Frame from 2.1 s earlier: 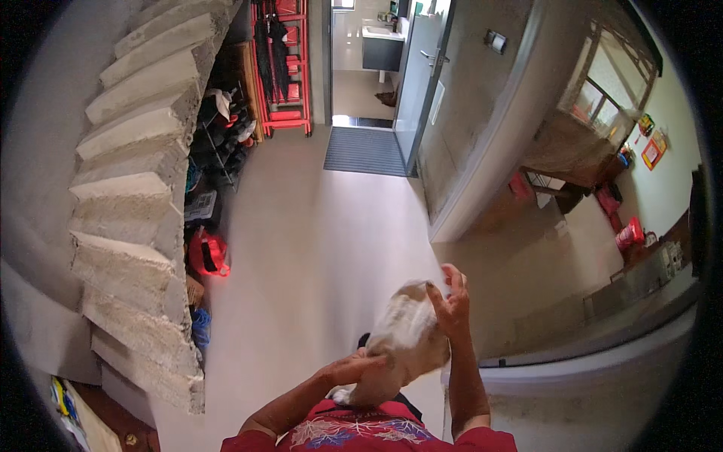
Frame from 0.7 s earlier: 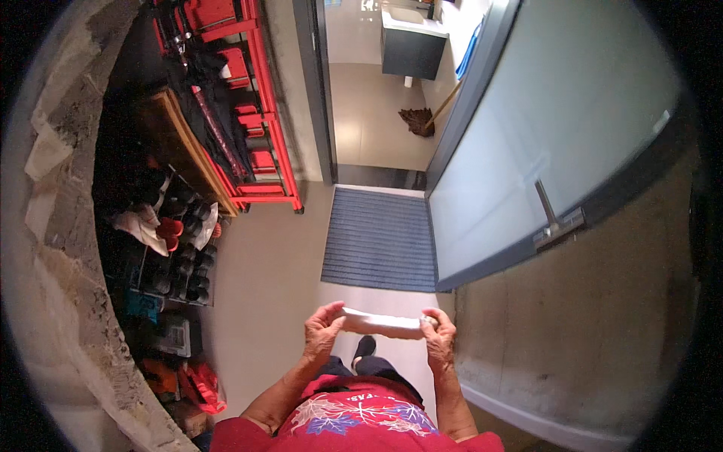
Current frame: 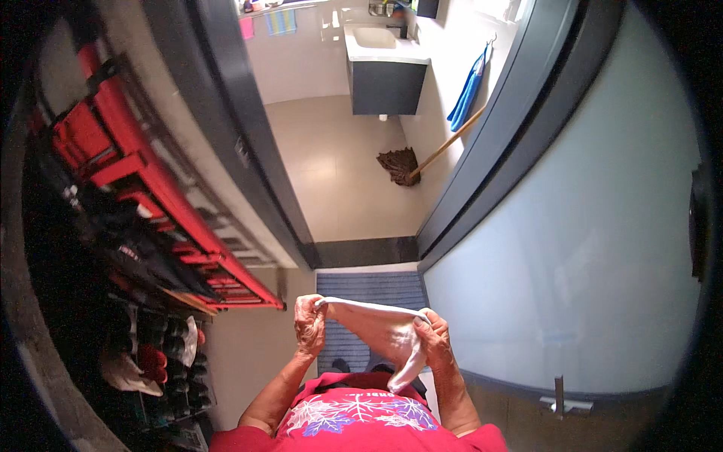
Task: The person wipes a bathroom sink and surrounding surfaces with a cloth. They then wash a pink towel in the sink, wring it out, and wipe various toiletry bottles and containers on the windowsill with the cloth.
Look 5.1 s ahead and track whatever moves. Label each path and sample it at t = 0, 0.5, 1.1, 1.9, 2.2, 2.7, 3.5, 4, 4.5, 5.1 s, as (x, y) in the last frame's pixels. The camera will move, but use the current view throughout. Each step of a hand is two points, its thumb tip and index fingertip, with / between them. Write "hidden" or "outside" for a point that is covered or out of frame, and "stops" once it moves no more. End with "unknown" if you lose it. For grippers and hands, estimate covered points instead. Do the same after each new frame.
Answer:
off-white cleaning cloth: (384, 330) (361, 192) (351, 131) (390, 59) (410, 52) (403, 62) (410, 62) (408, 70) (366, 68) (367, 83)
left hand: (325, 301)/(320, 300) (383, 179)/(377, 173) (368, 127)/(360, 109) (350, 91)/(346, 87) (335, 96)/(332, 95) (343, 66)/(342, 64) (352, 75)/(350, 67) (354, 74)/(353, 65) (344, 68)/(344, 70) (350, 57)/(350, 56)
right hand: (415, 321)/(413, 323) (393, 175)/(372, 187) (351, 137)/(339, 132) (400, 51)/(395, 55) (412, 47)/(408, 48) (394, 66)/(399, 59) (403, 61)/(409, 57) (401, 73)/(406, 68) (353, 71)/(357, 68) (352, 82)/(356, 79)

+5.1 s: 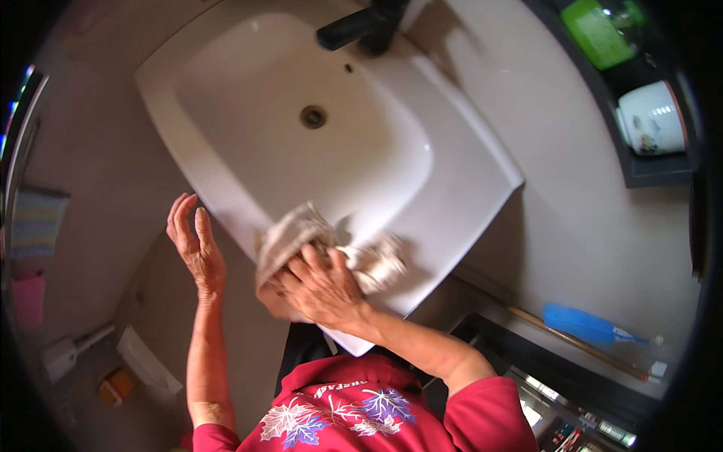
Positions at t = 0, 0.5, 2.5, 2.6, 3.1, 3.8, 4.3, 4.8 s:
off-white cleaning cloth: (316, 258) (478, 164) (492, 201) (483, 211) (416, 109) (425, 260) (286, 262) (172, 147)
left hand: (201, 211)/(192, 197) (225, 215)/(220, 190) (200, 177)/(194, 162) (201, 176)/(196, 162) (199, 179)/(194, 165) (204, 169)/(200, 159) (206, 161)/(201, 140) (127, 108)/(136, 100)
right hand: (288, 290)/(281, 268) (460, 165)/(471, 147) (479, 199)/(497, 192) (468, 210)/(488, 204) (386, 96)/(395, 82) (398, 261)/(425, 243) (258, 279)/(255, 251) (155, 157)/(150, 141)

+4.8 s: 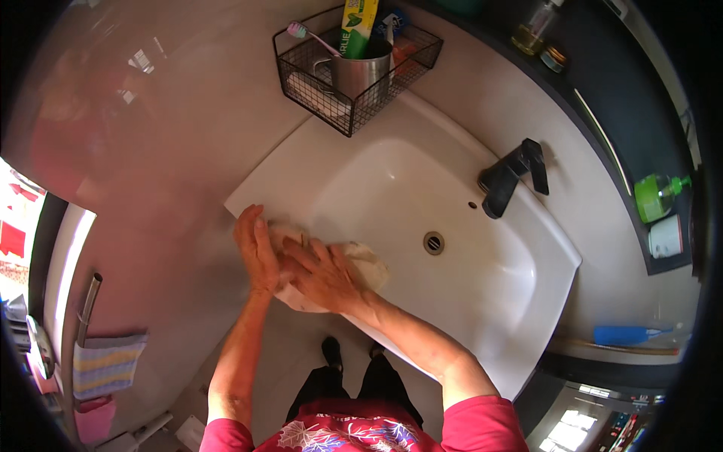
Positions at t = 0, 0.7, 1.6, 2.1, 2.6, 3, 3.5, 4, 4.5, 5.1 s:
off-white cleaning cloth: (322, 267) (457, 154) (294, 176) (334, 277) (392, 326) (286, 227) (345, 279) (435, 357) (442, 373) (360, 299)
left hand: (261, 222)/(261, 209) (307, 228)/(277, 200) (294, 224)/(253, 196) (269, 268)/(250, 248) (280, 288)/(276, 275) (282, 341)/(283, 335) (307, 373)/(307, 366) (353, 385)/(351, 376) (346, 392)/(344, 383) (325, 383)/(323, 375)
right hand: (300, 275)/(291, 258) (447, 152)/(456, 141) (262, 199)/(254, 180) (325, 293)/(305, 274) (378, 332)/(361, 315) (275, 238)/(248, 224) (332, 292)/(312, 279) (419, 369)/(405, 361) (439, 384)/(432, 379) (366, 308)/(354, 296)

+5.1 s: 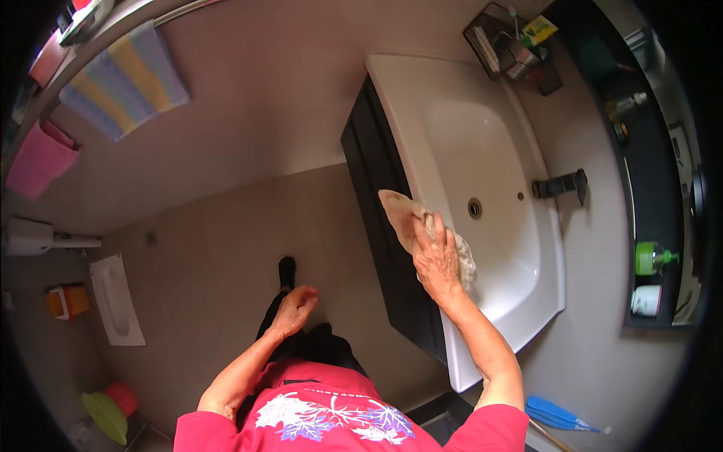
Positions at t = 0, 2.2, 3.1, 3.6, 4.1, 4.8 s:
off-white cleaning cloth: (427, 235) (498, 326) (444, 391) (465, 303) (403, 130) (400, 213)
left hand: (317, 303)/(317, 295) (357, 348)/(356, 341) (337, 346)/(337, 340) (300, 323)/(300, 317) (257, 300)/(260, 298) (257, 278)/(260, 277)
right hand: (425, 247)/(422, 229) (490, 336)/(502, 322) (468, 378)/(470, 375) (433, 314)/(445, 297) (386, 150)/(380, 133) (396, 229)/(395, 212)

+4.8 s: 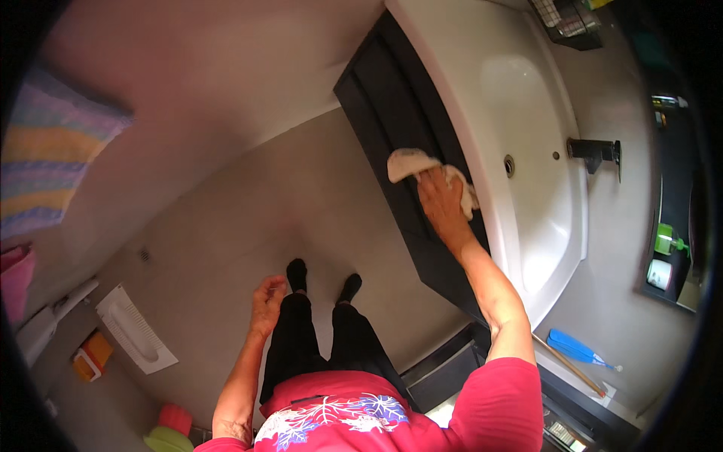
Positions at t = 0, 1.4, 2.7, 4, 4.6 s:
off-white cleaning cloth: (432, 175) (437, 266) (458, 281) (529, 294) (561, 247)
left hand: (284, 285)/(285, 280) (314, 328)/(312, 320) (345, 326)/(341, 319) (500, 297)/(514, 291) (504, 280)/(513, 261)
right hand: (429, 195)/(425, 175) (435, 283)/(435, 273) (459, 301)/(464, 286) (539, 290)/(547, 283) (567, 253)/(572, 250)

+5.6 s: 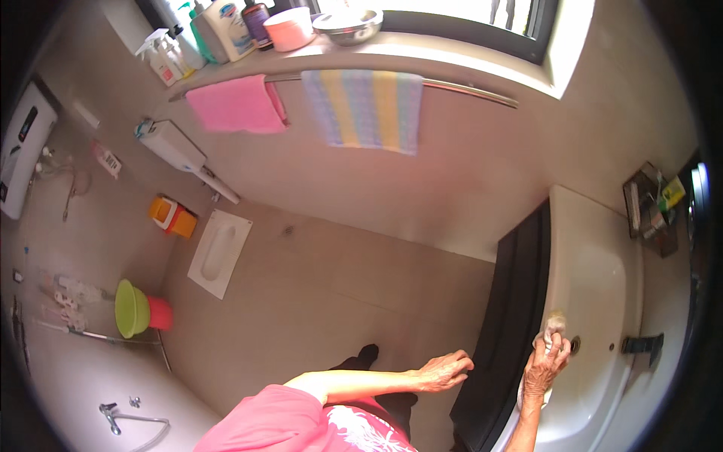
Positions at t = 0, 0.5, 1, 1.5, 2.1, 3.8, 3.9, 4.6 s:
off-white cleaning cloth: (549, 345) (565, 248) (562, 232) (549, 273) (517, 341) (554, 134) (564, 117) (551, 187)
left hand: (465, 377)/(471, 366) (443, 357)/(446, 349) (438, 350)/(440, 342) (397, 341)/(399, 333) (397, 337)/(400, 330) (487, 89)/(460, 36) (491, 82)/(458, 27) (505, 71)/(466, 18)
right hand: (540, 350)/(543, 342) (557, 259)/(558, 258) (546, 237)/(547, 228) (497, 316)/(502, 301) (527, 342)/(528, 332) (556, 125)/(574, 119) (549, 118)/(572, 110) (567, 178)/(578, 184)

